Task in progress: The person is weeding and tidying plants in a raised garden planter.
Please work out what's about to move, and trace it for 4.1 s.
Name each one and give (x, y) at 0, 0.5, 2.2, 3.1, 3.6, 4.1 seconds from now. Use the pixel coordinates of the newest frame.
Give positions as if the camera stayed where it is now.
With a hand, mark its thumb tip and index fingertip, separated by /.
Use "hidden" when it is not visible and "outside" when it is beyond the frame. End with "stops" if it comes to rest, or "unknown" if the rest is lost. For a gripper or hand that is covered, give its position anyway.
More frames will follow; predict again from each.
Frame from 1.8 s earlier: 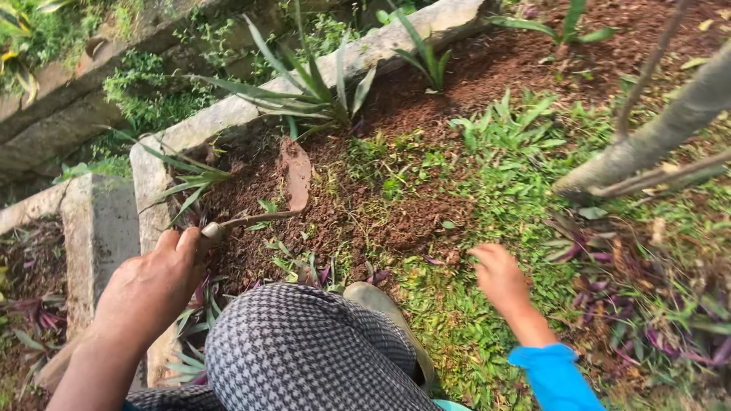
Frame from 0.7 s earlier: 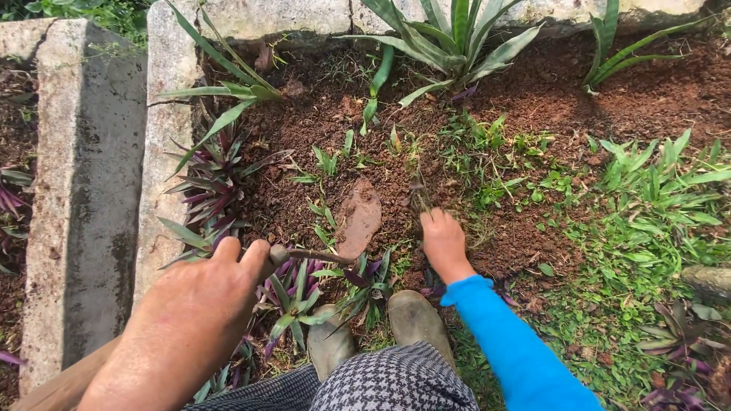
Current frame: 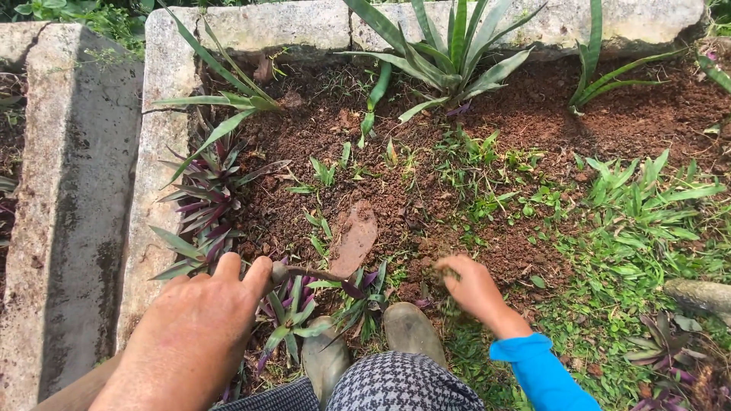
small hand hoe with wooden handle: (286, 271) (289, 276) hidden (245, 266) stops
right hand: (446, 276)/(438, 264) (422, 202)/(418, 187) outside (379, 176)/(373, 164) (395, 121)/(395, 101) (351, 175)/(345, 156)

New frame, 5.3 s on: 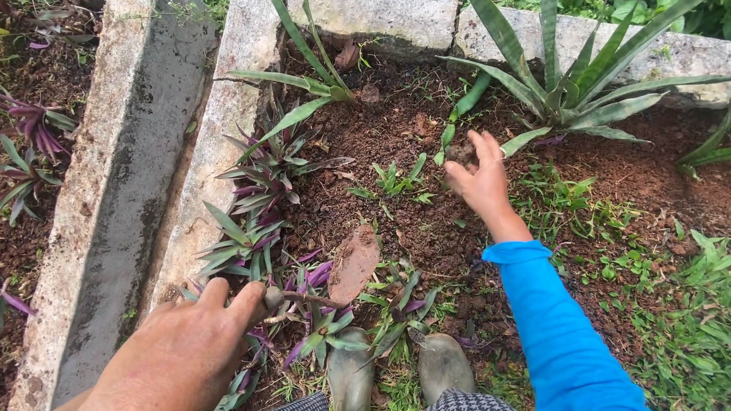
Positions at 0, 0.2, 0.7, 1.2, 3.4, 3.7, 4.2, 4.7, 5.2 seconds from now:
small hand hoe with wooden handle: (281, 296) (285, 293) (286, 300) (289, 305) (329, 195) (347, 298) (334, 295) (345, 291) (338, 286)
left hand: (219, 346)/(250, 292) (224, 344)/(256, 286) (225, 346)/(255, 290) (238, 348)/(260, 302) (302, 208)/(317, 183) (318, 322)/(328, 286) (297, 323)/(309, 279) (305, 322)/(317, 282) (289, 314)/(309, 268)
right hand: (445, 171)/(456, 149) (435, 240)/(410, 213) (434, 207)/(433, 190) (414, 228)/(419, 226) outside outside (483, 283)/(480, 272) (468, 283)/(460, 265) (481, 241)/(480, 209)

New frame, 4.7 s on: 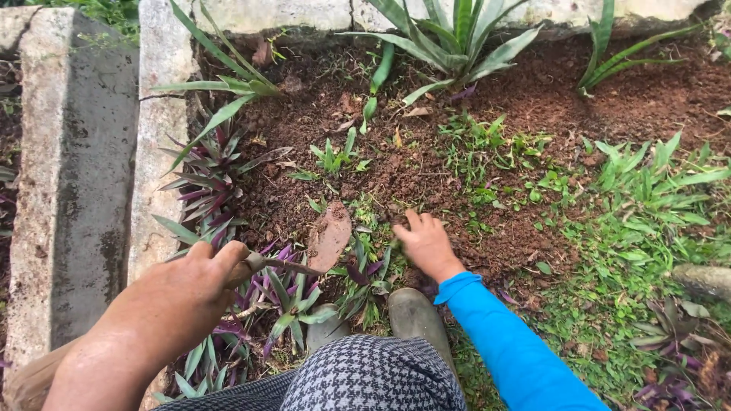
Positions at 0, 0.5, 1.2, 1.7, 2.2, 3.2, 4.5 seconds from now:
small hand hoe with wooden handle: (263, 261) (256, 258) (262, 260) (256, 259) (246, 250) (270, 210) (460, 279)
left hand: (226, 294)/(234, 259) (210, 292)/(227, 249) (214, 294)/(233, 250) (216, 293)/(234, 253) (200, 290)/(226, 248) (237, 232)/(256, 196) (380, 110)/(340, 101)
right hand: (409, 242)/(397, 227) (411, 200)/(403, 172) (391, 213)/(398, 204) (406, 181)/(406, 176) (394, 199)/(387, 195) unknown

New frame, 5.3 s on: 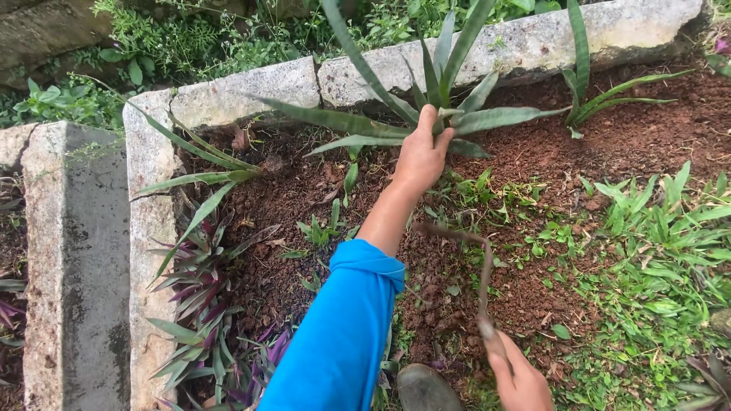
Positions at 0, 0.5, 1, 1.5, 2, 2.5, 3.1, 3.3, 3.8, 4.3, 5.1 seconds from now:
small hand hoe with wooden handle: (484, 314) (508, 347) stops
large snake plant: (434, 114) (429, 143) (456, 114) (429, 129) (421, 136) (427, 118) stops
left hand: (449, 128)/(434, 112) (441, 153)/(428, 140) (470, 131)/(462, 119) (478, 174)/(480, 154) (353, 185)/(336, 174) (431, 155)/(390, 114) (413, 162)/(393, 147) (417, 163)/(394, 140) (412, 160)/(391, 129) (404, 153)/(394, 134) (400, 153)/(391, 137)
right hand: (494, 349)/(495, 326) (543, 403)/(555, 378) (484, 195)/(484, 174) (429, 182)/(429, 174) (426, 177)/(429, 172) (428, 174)/(424, 164) (419, 197)/(414, 188) (445, 152)/(442, 140) (413, 267)/(408, 266) (391, 212)/(385, 205) (385, 244)/(387, 241)

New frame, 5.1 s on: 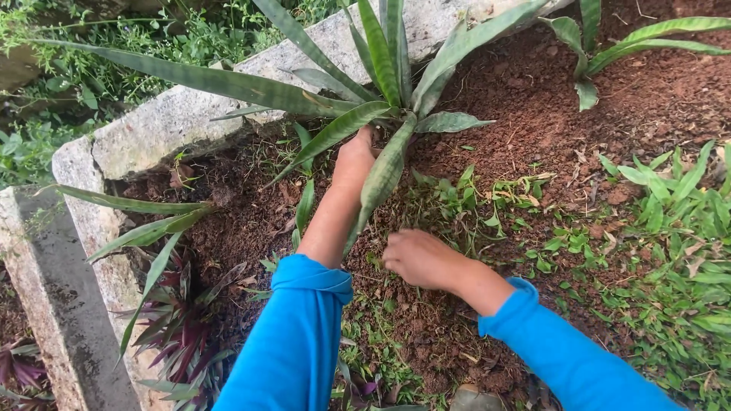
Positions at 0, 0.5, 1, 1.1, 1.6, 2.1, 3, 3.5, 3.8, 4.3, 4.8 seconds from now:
large snake plant: (402, 110) (403, 110) (421, 109) (426, 106) (409, 110) (416, 107) (413, 107) (416, 111) (417, 110) (414, 119) (414, 116)
left hand: (386, 147)/(372, 127) (401, 155)/(373, 125) (419, 168)/(399, 126) (423, 165)/(396, 129) (356, 188)/(345, 169) (421, 304)/(428, 302) (432, 228)/(413, 198) (378, 224)/(353, 213) (388, 189)/(357, 176) (391, 184)/(355, 163) (383, 218)/(356, 193)
right hand: (387, 263)/(390, 256) (417, 127)/(433, 93) (438, 120)/(421, 120) (429, 122)/(425, 119) (399, 129)/(394, 127) (407, 126)/(402, 127) (403, 129)/(397, 131) (405, 132)/(397, 135) (407, 132)/(397, 132) (405, 135)/(398, 135) (405, 138)/(397, 137)

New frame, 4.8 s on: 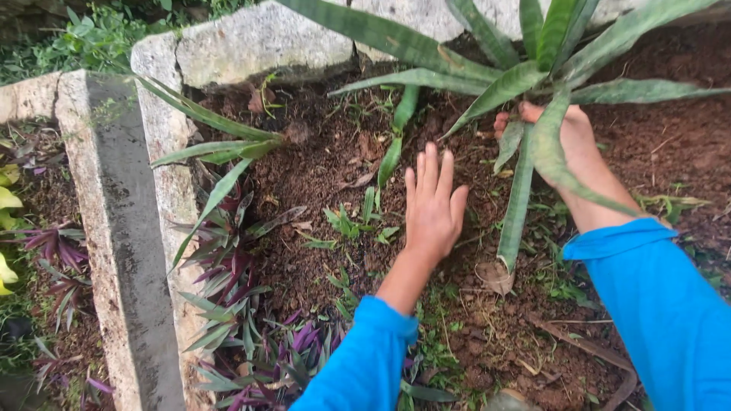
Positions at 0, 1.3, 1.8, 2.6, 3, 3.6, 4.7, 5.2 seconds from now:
large snake plant: (548, 78) (543, 80) (550, 75) (551, 74) (546, 71) (567, 78) (583, 73) (583, 73)
left hand: (462, 191)/(438, 155) (459, 261)/(427, 226) (482, 189)/(476, 177) (501, 157)/(488, 122) (508, 163)/(491, 126) (516, 169)/(515, 135) (483, 299)/(472, 275) (497, 361)/(500, 333)
right hand: (525, 103)/(513, 99) (526, 103)/(518, 95) (526, 99)/(514, 96) (526, 97)/(517, 98) (522, 96)/(520, 102) (542, 102)/(542, 99) (532, 377)/(540, 345) (625, 408)/(618, 380)

